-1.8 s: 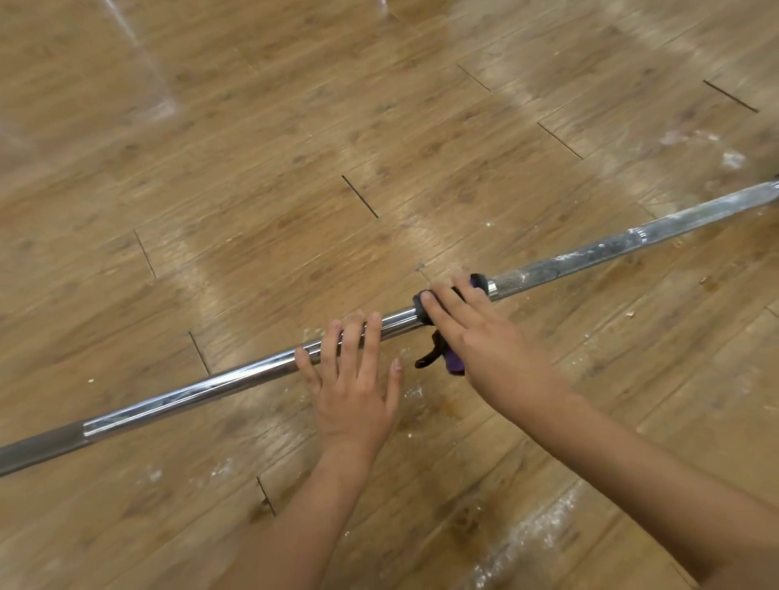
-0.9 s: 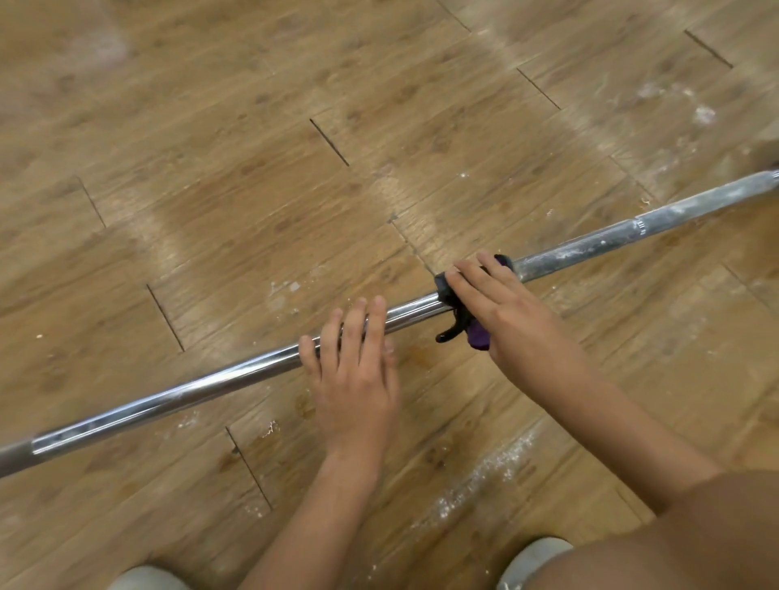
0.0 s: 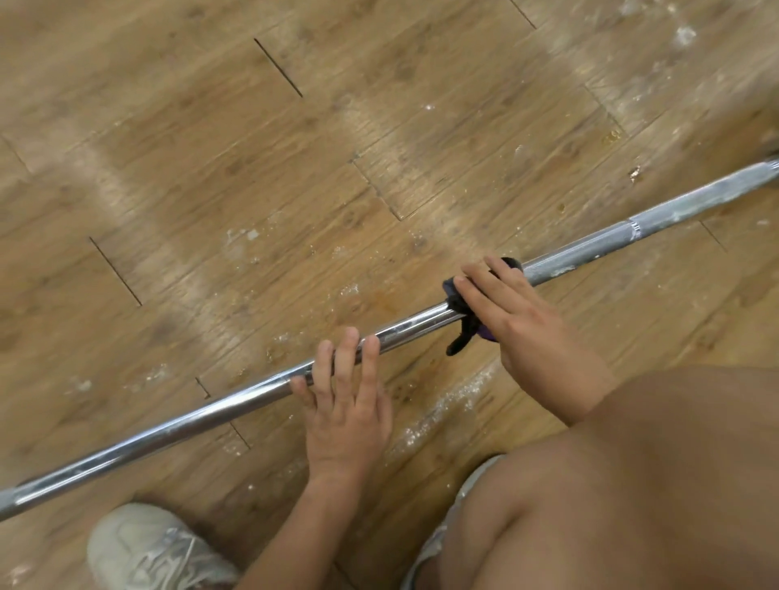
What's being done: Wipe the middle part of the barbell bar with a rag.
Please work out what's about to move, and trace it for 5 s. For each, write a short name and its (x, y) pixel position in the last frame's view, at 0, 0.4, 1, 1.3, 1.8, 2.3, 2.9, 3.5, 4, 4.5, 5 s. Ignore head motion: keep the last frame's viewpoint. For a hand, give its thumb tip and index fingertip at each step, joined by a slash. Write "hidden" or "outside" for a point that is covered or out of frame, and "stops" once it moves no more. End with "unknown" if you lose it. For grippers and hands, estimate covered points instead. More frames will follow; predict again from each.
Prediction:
dark grey and purple rag: (477, 302) (470, 332) (438, 329) (435, 311) (447, 278) (451, 209) (377, 176) (375, 128) (380, 118) (386, 114) (432, 101)
steel barbell with black weight plate: (280, 386) (282, 416) (266, 404) (262, 382) (256, 340) (236, 293) (201, 227) (177, 177) (153, 179) (181, 158) (191, 156)
left hand: (373, 383)/(364, 335) (382, 403)/(377, 363) (388, 381)/(366, 338) (380, 357)/(358, 317) (353, 300)/(344, 275) (334, 249)/(327, 223) (305, 184)/(302, 167) (303, 157)/(286, 129) (312, 158)/(295, 107) (304, 176)/(293, 116) (344, 123)/(330, 88)
right hand: (516, 327)/(467, 277) (501, 340)/(458, 309) (481, 333)/(428, 304) (471, 313)/(425, 288) (476, 274)/(434, 235) (472, 230)/(442, 180) (410, 182)/(371, 139) (393, 130)/(343, 86) (412, 129)/(354, 75) (424, 123)/(371, 77) (459, 116)/(420, 65)

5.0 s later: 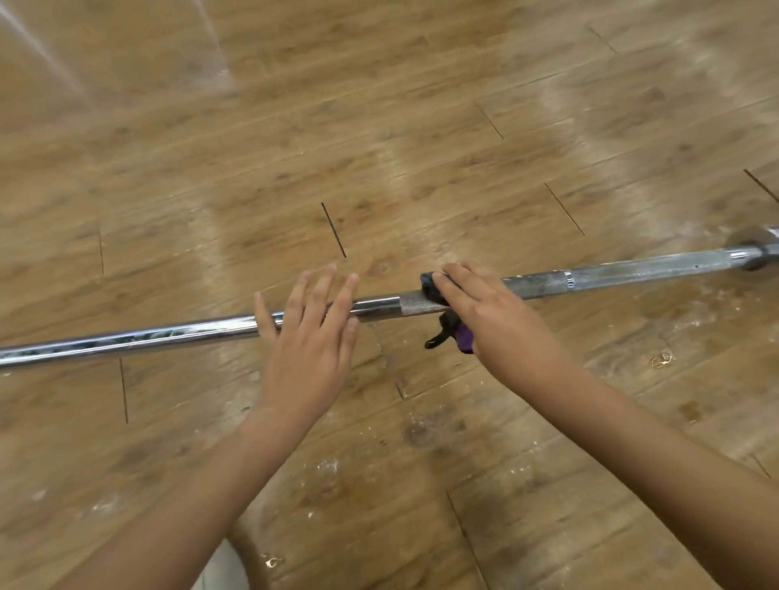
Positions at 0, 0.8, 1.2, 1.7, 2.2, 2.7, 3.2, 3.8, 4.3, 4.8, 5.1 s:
dark grey and purple rag: (450, 307) (441, 300) (431, 279) (415, 259) (411, 247) (411, 259) (409, 279) (428, 314) (438, 356) (438, 401) (432, 416)
steel barbell with black weight plate: (195, 332) (212, 317) (209, 297) (205, 273) (204, 274) (204, 284) (212, 300) (211, 338) (205, 383) (209, 427) (215, 442)
left hand: (353, 318)/(352, 280) (351, 301)/(356, 269) (348, 278)/(350, 251) (344, 254)/(346, 234) (345, 257)/(346, 235) (346, 270)/(347, 243) (347, 294)/(349, 260) (352, 346)/(351, 298) (357, 398)/(354, 345) (357, 448)/(358, 396) (356, 452)/(362, 407)
right hand: (476, 326)/(444, 274) (478, 313)/(438, 265) (467, 293)/(417, 243) (443, 276)/(400, 228) (421, 279)/(412, 236) (427, 288)/(406, 243) (440, 306)/(403, 264) (458, 351)/(427, 297) (471, 401)/(441, 338) (475, 431)/(430, 387) (416, 427)/(414, 394)

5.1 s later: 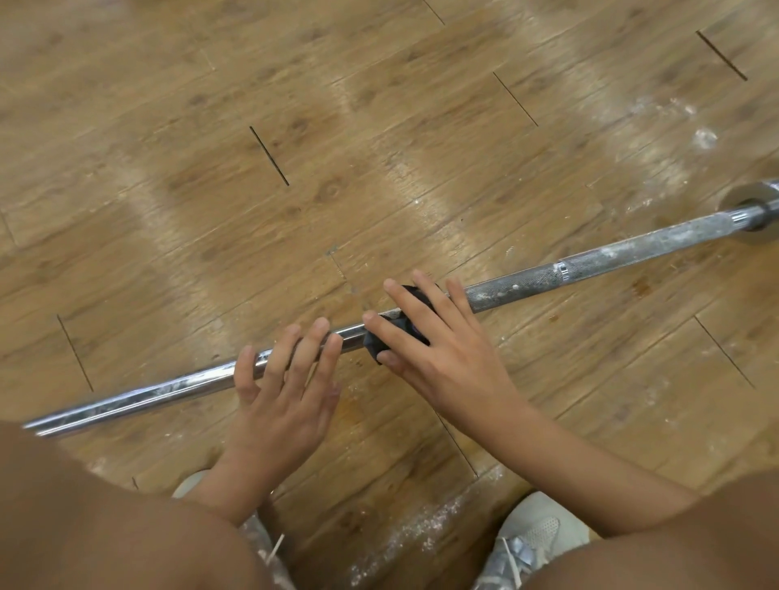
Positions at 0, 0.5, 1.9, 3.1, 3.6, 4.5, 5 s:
dark grey and purple rag: (397, 326) (387, 303) (391, 152) (424, 216) (434, 249) (484, 287) (492, 317)
steel barbell with black weight plate: (177, 388) (170, 367) (126, 232) (154, 282) (168, 322) (167, 392) (195, 414)
left hand: (330, 374)/(325, 330) (324, 353)/(318, 307) (311, 226)/(281, 168) (327, 287)/(294, 225) (335, 329)/(302, 268) (350, 407)/(329, 341) (426, 382)/(433, 323)
right hand: (382, 338)/(376, 308) (390, 311)/(371, 285) (392, 180)/(400, 131) (433, 234)/(420, 199) (436, 279)/(422, 239) (484, 311)/(481, 272) (497, 337)/(489, 298)

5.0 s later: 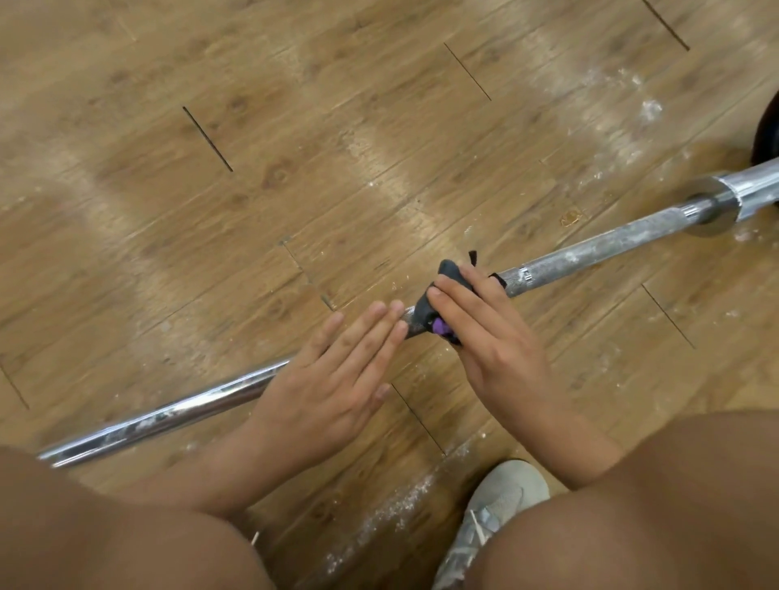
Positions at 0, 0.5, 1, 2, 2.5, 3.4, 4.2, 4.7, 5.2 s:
dark grey and purple rag: (448, 302) (449, 293) (436, 233) (393, 152) (364, 139) (382, 95) (366, 78) (343, 85) (359, 77)
steel barbell with black weight plate: (134, 429) (140, 421) (115, 365) (71, 254) (65, 217) (47, 192) (43, 145) (58, 136) (74, 129)
left hand: (385, 371)/(388, 312) (381, 364)/(389, 307) (363, 315)/(363, 251) (344, 235)/(311, 164) (328, 210)/(299, 136) (305, 187)/(290, 94) (323, 150)/(281, 83) (286, 95)/(272, 72) (285, 88)/(272, 67)
right hand: (454, 320)/(443, 283) (449, 310)/(440, 272) (432, 245)/(430, 213) (395, 170)/(389, 132) (367, 161)/(357, 120) (387, 113)/(376, 85) (368, 95)/(353, 65) (365, 98)/(332, 64) (384, 97)/(348, 61)

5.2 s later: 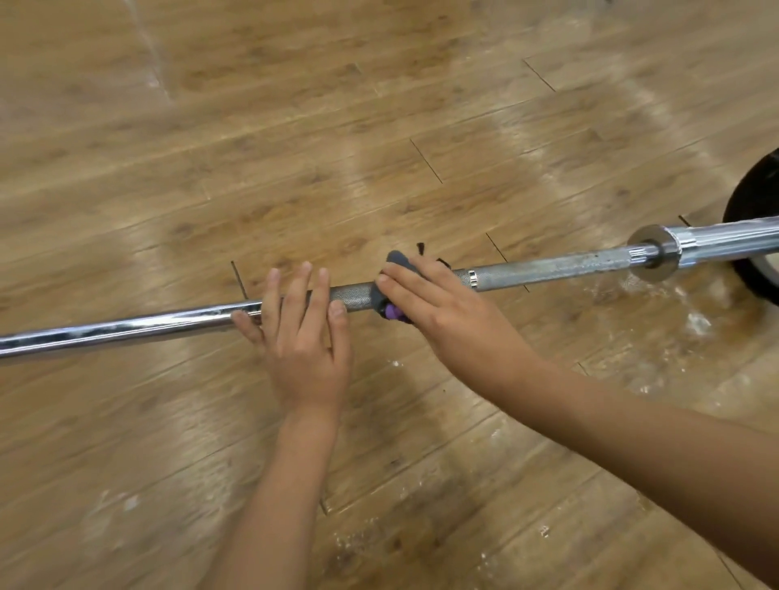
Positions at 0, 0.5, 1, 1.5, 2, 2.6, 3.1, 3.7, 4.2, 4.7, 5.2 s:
dark grey and purple rag: (399, 288) (422, 286) (431, 281) (430, 293) (473, 312) (477, 348) (479, 380) (488, 420) (502, 453) (516, 431) (482, 385)
steel barbell with black weight plate: (97, 333) (82, 337) (103, 340) (113, 350) (106, 386) (104, 439) (89, 487) (77, 529) (76, 576) (84, 561) (105, 479)
left hand: (324, 295)/(317, 270) (329, 298)/(317, 271) (331, 305)/(317, 277) (332, 319)/(318, 292) (353, 347)/(333, 318) (405, 376)/(396, 341) (407, 420)/(404, 378) (426, 463)/(410, 415) (440, 506)/(421, 454) (445, 491)/(419, 435) (419, 419)/(400, 371)
right hand: (422, 308)/(391, 274) (440, 309)/(405, 275) (429, 301)/(418, 277) (428, 315)/(413, 286) (472, 332)/(464, 297) (477, 364)/(469, 333) (483, 396)/(469, 366) (486, 449)/(472, 403) (502, 486)/(484, 440) (522, 450)/(500, 428) (490, 407)/(478, 370)

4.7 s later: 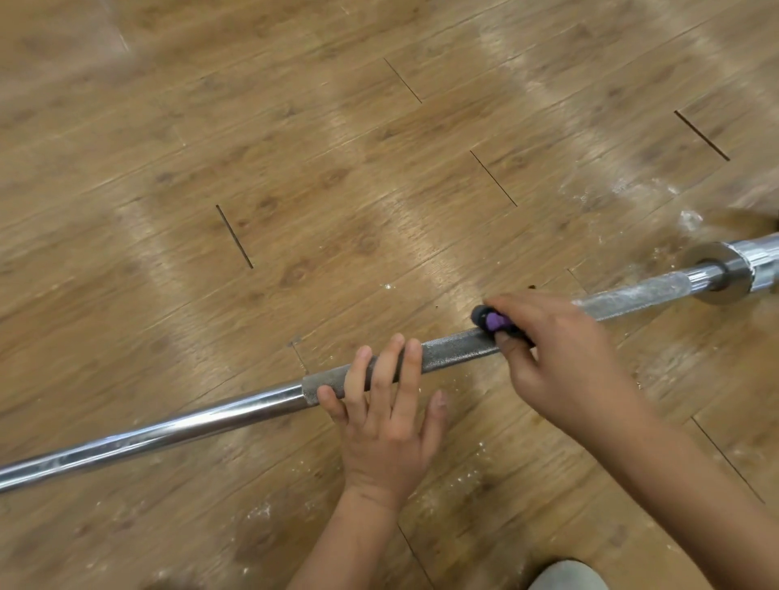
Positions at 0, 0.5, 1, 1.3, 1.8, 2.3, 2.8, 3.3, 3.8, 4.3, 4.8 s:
dark grey and purple rag: (497, 320) (464, 284) (459, 224) (447, 202) (427, 179) (436, 178) (438, 165) (429, 140) (422, 120) (416, 129) (456, 121)
steel barbell with black weight plate: (116, 446) (121, 381) (107, 314) (107, 283) (68, 258) (78, 243) (121, 225) (149, 178) (97, 159) (128, 161) (129, 160)
left hand: (435, 382)/(406, 333) (406, 321)/(384, 279) (387, 261)/(364, 218) (379, 232)/(356, 192) (368, 206)/(353, 169) (377, 195)/(364, 167) (375, 180)/(365, 166) (365, 153)/(357, 139) (363, 132)/(354, 125) (363, 138)/(353, 122) (399, 147)/(384, 123)
right hand: (503, 336)/(482, 319) (472, 302)/(458, 270) (461, 238)/(451, 209) (447, 214)/(434, 190) (430, 193)/(416, 180) (439, 189)/(425, 160) (447, 185)/(422, 155) (444, 152)/(419, 126) (420, 126)/(407, 111) (418, 137)/(401, 120) (456, 138)/(445, 112)

